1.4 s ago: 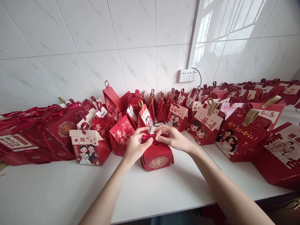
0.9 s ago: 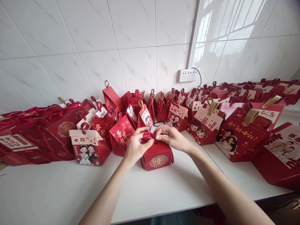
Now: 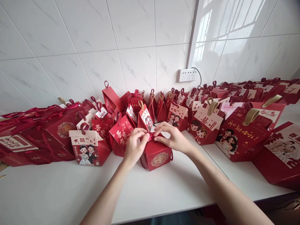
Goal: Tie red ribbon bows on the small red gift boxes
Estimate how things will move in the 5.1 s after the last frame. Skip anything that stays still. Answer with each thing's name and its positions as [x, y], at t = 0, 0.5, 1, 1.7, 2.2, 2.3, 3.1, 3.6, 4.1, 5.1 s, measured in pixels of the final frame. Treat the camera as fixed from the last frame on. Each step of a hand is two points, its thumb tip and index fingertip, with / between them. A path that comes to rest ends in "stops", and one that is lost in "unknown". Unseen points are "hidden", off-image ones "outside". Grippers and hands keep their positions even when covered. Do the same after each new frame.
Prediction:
small red gift box with gold emblem and ribbon bow: [157, 154] [156, 154] [156, 153] [157, 154] [156, 155] [157, 155] [157, 154] [149, 136] stops
left hand: [148, 134]/[147, 141] [151, 137]/[148, 141] [149, 136]/[147, 142] [150, 142]/[145, 146] [148, 142]/[142, 145] [148, 142]/[142, 145] [149, 140]/[139, 145] [140, 134]/[135, 142] [144, 134]/[139, 144] [144, 134]/[137, 143]
right hand: [154, 139]/[155, 138] [154, 135]/[156, 138] [159, 127]/[161, 135] [162, 141]/[159, 143] [168, 142]/[164, 147] [169, 142]/[168, 148] [160, 137]/[170, 150] [152, 128]/[163, 135] [158, 130]/[163, 136] [160, 129]/[166, 135]

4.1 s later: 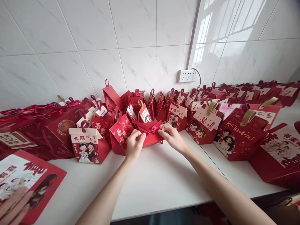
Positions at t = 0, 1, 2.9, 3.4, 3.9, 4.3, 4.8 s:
small red gift box with gold emblem and ribbon bow: [150, 134] [150, 135] [156, 137] [157, 142] [159, 146] stops
left hand: [144, 133]/[139, 143] [144, 133]/[136, 141] [148, 140]/[146, 135] [149, 144]/[149, 129] [156, 143]/[152, 130] [157, 144]/[153, 131] [148, 133]/[146, 126]
right hand: [158, 130]/[163, 135] [160, 128]/[165, 134] [163, 128]/[164, 129] [161, 128]/[164, 126] [163, 125]/[167, 129] [162, 126]/[166, 130] [168, 120]/[175, 128]

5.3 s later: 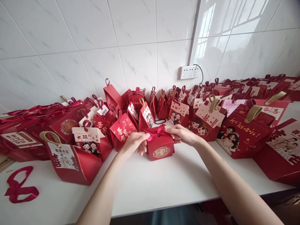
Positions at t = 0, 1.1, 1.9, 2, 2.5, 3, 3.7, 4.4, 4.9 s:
small red gift box with gold emblem and ribbon bow: [160, 145] [160, 144] [162, 142] [159, 141] [155, 136] [157, 128] [155, 129] [158, 129] [212, 137]
left hand: [150, 134]/[145, 145] [154, 144]/[151, 135] [151, 135]/[148, 126] [145, 130]/[143, 126] [150, 133]/[145, 123] [151, 135]/[146, 124] [150, 136]/[149, 137] [133, 127]/[133, 128] [155, 142]/[156, 143]
right hand: [164, 129]/[176, 137] [169, 122]/[164, 127] [170, 120]/[161, 124] [171, 121]/[160, 122] [162, 145]/[159, 118] [162, 138]/[168, 113] [158, 140]/[168, 115] [159, 141]/[173, 113] [229, 145]/[212, 132]

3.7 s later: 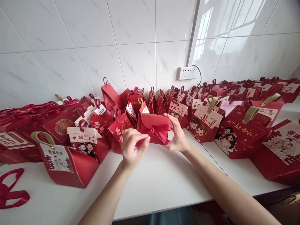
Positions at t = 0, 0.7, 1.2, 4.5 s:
small red gift box with gold emblem and ribbon bow: [154, 129] [157, 129] [211, 138] hidden
left hand: [149, 137]/[148, 138] [132, 128]/[131, 128] [154, 143]/[155, 144] [132, 168]/[139, 160]
right hand: [157, 141]/[167, 115] [158, 141]/[172, 113] [229, 146]/[211, 133] outside

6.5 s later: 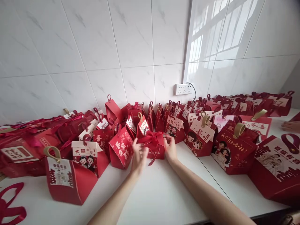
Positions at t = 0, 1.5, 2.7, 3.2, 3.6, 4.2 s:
left hand: [146, 146]/[137, 139] [149, 160]/[145, 150] [153, 162]/[144, 137] [152, 158]/[142, 135] stops
right hand: [164, 138]/[165, 138] [166, 140]/[160, 134] [162, 147]/[158, 134] [158, 150]/[160, 136] stops

